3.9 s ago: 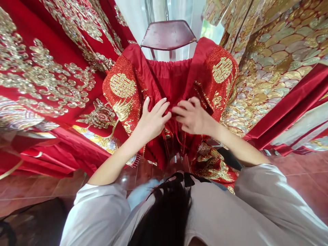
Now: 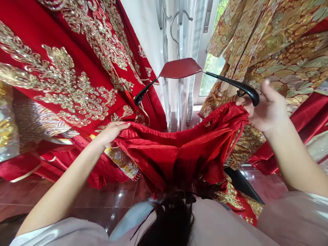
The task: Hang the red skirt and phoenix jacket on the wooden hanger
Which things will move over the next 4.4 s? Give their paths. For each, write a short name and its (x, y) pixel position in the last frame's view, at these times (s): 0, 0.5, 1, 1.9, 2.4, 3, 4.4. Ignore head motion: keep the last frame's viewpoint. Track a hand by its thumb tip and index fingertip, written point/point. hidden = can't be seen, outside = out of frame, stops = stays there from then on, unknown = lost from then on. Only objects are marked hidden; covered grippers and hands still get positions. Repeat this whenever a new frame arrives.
red pleated skirt: (179, 154) (177, 147) (180, 142) (186, 135) (181, 133) (173, 129) (177, 124)
left hand: (134, 125)/(133, 127) (123, 104)/(123, 105) (142, 84)/(149, 73) (217, 74)/(208, 81) (208, 69)/(205, 68) (140, 85)/(132, 99) unknown

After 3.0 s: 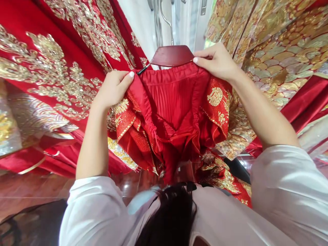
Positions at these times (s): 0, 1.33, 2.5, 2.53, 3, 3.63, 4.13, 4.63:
red pleated skirt: (170, 120) (174, 115) (172, 112) (173, 111) (173, 108) (173, 110) stops
right hand: (193, 63)/(189, 63) (209, 61)/(212, 68) (209, 77)/(213, 78) (209, 77)/(213, 78) (208, 75)/(212, 73) (171, 139)/(173, 141) (168, 142)/(170, 141) (170, 143)/(172, 147)

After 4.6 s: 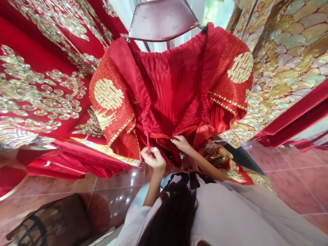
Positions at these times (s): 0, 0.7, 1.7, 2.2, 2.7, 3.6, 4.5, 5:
right hand: (170, 139)/(173, 143) (179, 136)/(180, 140) (185, 129)/(185, 134) (182, 129)/(179, 131) (186, 128)/(185, 132) (175, 122)/(173, 129) (185, 125)/(183, 128) (185, 133)/(189, 139)

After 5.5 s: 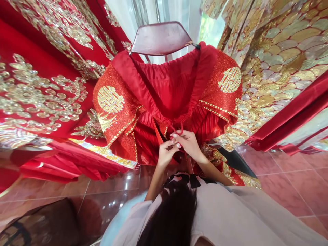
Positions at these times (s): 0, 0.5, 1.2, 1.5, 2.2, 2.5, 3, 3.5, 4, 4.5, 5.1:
red pleated skirt: (169, 108) (170, 108) (172, 111) (172, 109) (173, 113) (173, 114) (171, 118) (172, 116) (173, 119) (170, 122) (173, 118)
left hand: (180, 143)/(178, 144) (177, 130)/(176, 132) (134, 143)/(138, 147) unknown
right hand: (173, 134)/(171, 137) (175, 139)/(179, 148) (176, 144)/(172, 148) (181, 140)/(180, 146) (183, 134)/(184, 140) (178, 135)/(179, 141) (230, 93)/(233, 96) (183, 97)/(180, 99) (186, 82)/(190, 82) (189, 97)/(188, 97) (175, 76)/(169, 76)

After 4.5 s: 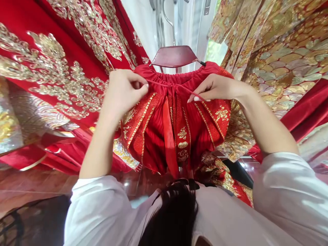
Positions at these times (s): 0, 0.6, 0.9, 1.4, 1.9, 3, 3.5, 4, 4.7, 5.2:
red pleated skirt: (175, 120) (177, 118) (178, 117) (178, 118) (177, 117) (174, 118) (178, 118) (177, 119) (182, 113) (178, 108)
left hand: (149, 86)/(149, 86) (182, 84)/(179, 88) (179, 87)/(177, 88) (169, 81)/(166, 86) (170, 80)/(167, 88) (155, 73)/(148, 79) (154, 80)/(150, 75) (150, 73)/(150, 74) (155, 75)/(138, 87) (155, 80)/(141, 93)
right hand: (193, 100)/(193, 101) (183, 84)/(178, 84) (177, 83)/(175, 86) (186, 80)/(190, 82) (184, 91)/(186, 90) (217, 76)/(214, 75) unknown

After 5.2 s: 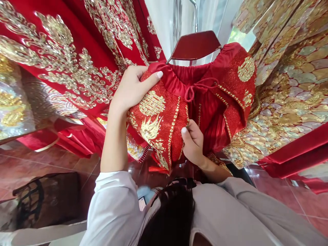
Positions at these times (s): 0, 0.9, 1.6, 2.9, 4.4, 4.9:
red pleated skirt: (187, 106) (188, 113) (183, 114) (186, 103) stops
red and gold phoenix jacket: (218, 166) (218, 166) (218, 166) (224, 181) (145, 162) (119, 118)
left hand: (165, 74)/(149, 87) (160, 71)/(161, 63) (157, 43)/(149, 66) (213, 163)/(212, 157) unknown
right hand: (182, 128)/(174, 128) (250, 71)/(261, 50) (236, 59)/(230, 66) unknown

